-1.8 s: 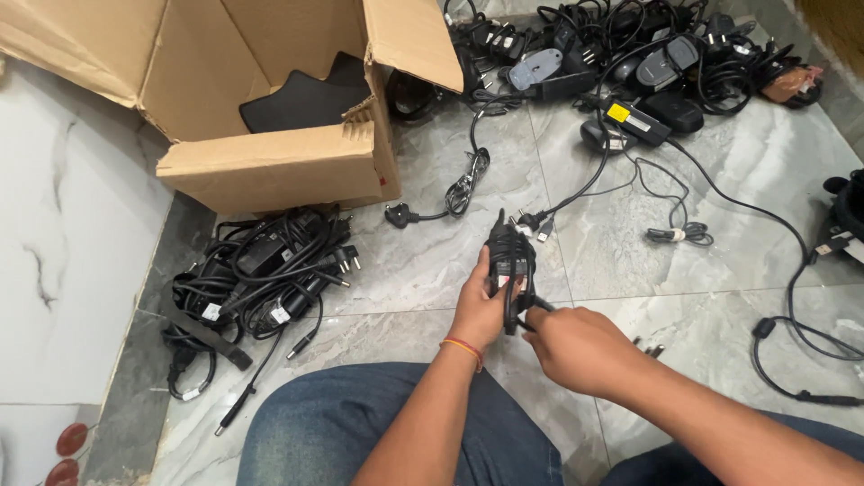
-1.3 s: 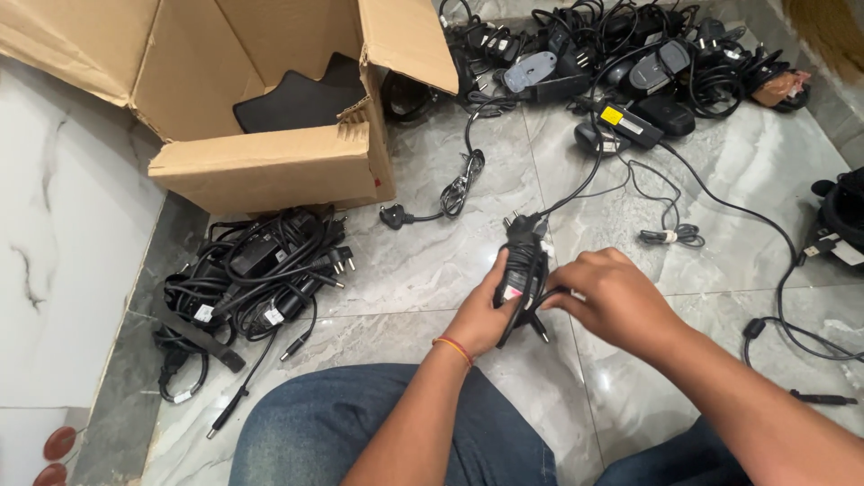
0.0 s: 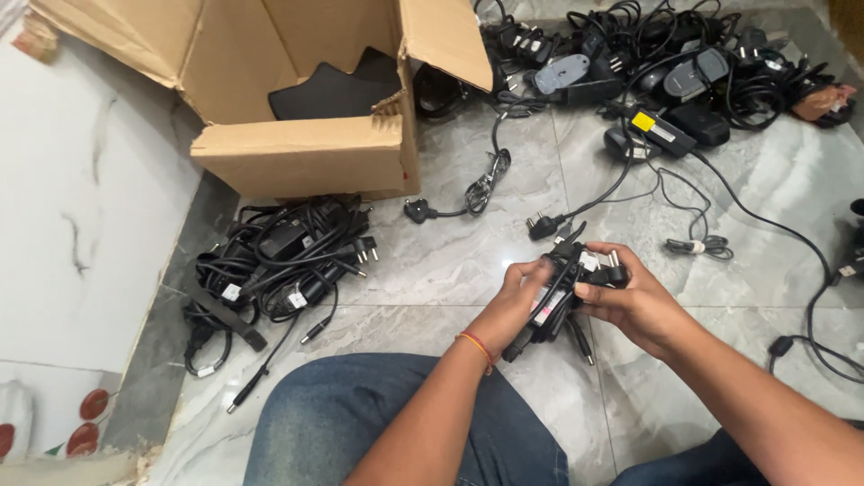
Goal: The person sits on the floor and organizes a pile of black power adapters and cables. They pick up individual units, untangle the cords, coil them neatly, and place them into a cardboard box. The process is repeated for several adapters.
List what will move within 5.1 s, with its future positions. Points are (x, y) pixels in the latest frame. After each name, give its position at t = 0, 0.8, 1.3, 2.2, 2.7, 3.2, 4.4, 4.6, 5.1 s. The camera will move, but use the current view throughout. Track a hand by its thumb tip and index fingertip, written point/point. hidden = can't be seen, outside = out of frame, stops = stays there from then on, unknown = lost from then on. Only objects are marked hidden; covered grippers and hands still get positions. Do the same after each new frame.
black power adapter with pink sticker and wrapped cord: (556, 290) (539, 283) (424, 260) (206, 237) (194, 229) (191, 220) (196, 227) stops
left hand: (550, 275)/(538, 269) (541, 333)/(501, 271) (429, 312)/(378, 238) (224, 267)/(213, 196) (265, 261)/(196, 193) (266, 275)/(216, 196) (508, 230)/(485, 195) (502, 222)/(491, 207) (526, 239)/(514, 230)
right hand: (583, 286)/(586, 248) (563, 312)/(587, 240) (579, 351)/(580, 292) (569, 346)/(561, 294) (569, 348)/(560, 304) (569, 350)/(559, 309) (554, 332)/(544, 296) (554, 333)/(542, 296) (559, 280)/(566, 253)

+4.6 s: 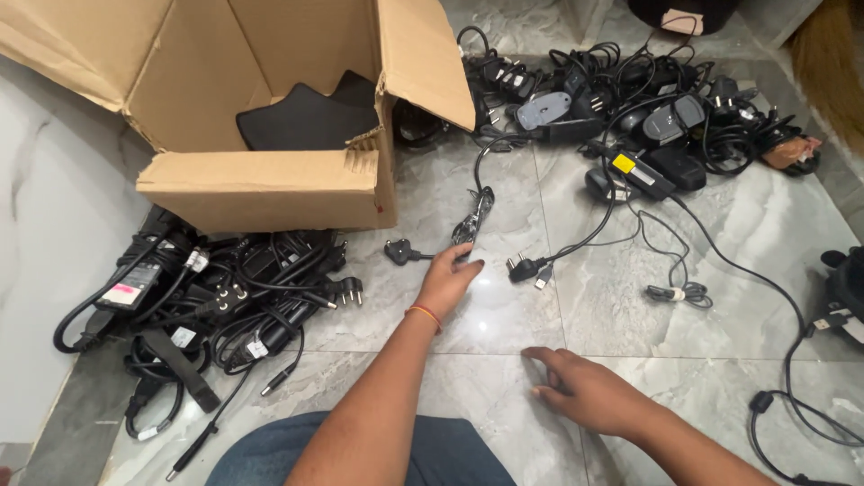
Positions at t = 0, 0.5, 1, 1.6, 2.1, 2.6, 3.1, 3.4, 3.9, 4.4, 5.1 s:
black power adapter with plastic-wrapped mains cord: (571, 131) (582, 134) (580, 186) (501, 257) (510, 276) (546, 323) (499, 394) (496, 406) (505, 411) (519, 336) (540, 342)
left hand: (482, 264)/(470, 246) (508, 288)/(495, 275) (562, 392)/(573, 387) (513, 340)/(481, 299) (510, 318)/(485, 315) (555, 371)/(533, 395) (519, 316)/(518, 319) (531, 329)/(520, 348) (556, 364)/(542, 352) (538, 367)/(511, 319) (541, 382)/(563, 329)
right hand: (537, 395)/(523, 351) (543, 338)/(549, 305) (571, 350)/(568, 299) (517, 429)/(498, 389) (537, 343)/(542, 319) (551, 339)/(571, 313) (520, 378)/(510, 350) (555, 351)/(529, 293) (563, 332)/(566, 325) (597, 301)/(610, 295) (598, 298)/(584, 278)

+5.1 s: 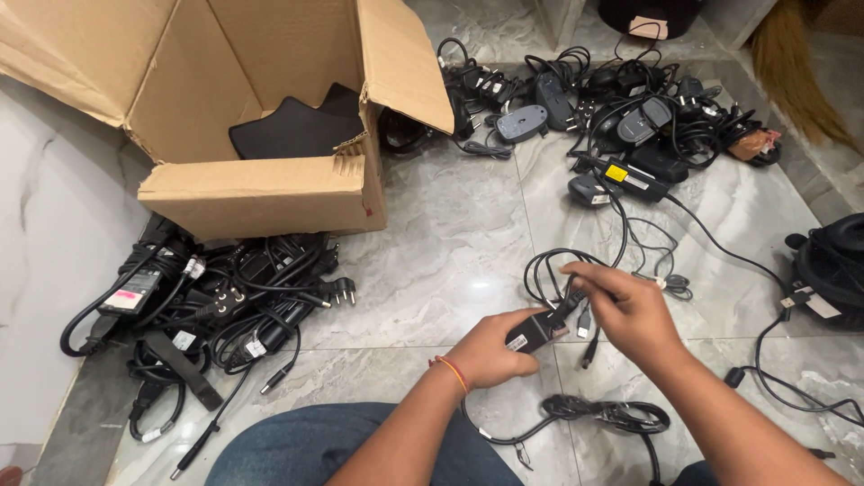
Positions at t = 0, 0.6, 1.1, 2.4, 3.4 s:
black power adapter with plastic-wrapped mains cord: (532, 333) (533, 325) (507, 317) (511, 304) (507, 323)
left hand: (532, 365)/(551, 316) (542, 355)/(537, 319) (513, 343)/(487, 300) (516, 302)/(502, 271) (528, 327)/(490, 296)
right hand: (581, 285)/(567, 267) (561, 326)/(540, 286) (543, 363)/(532, 352) (533, 341)/(537, 338) (537, 349)/(540, 340)

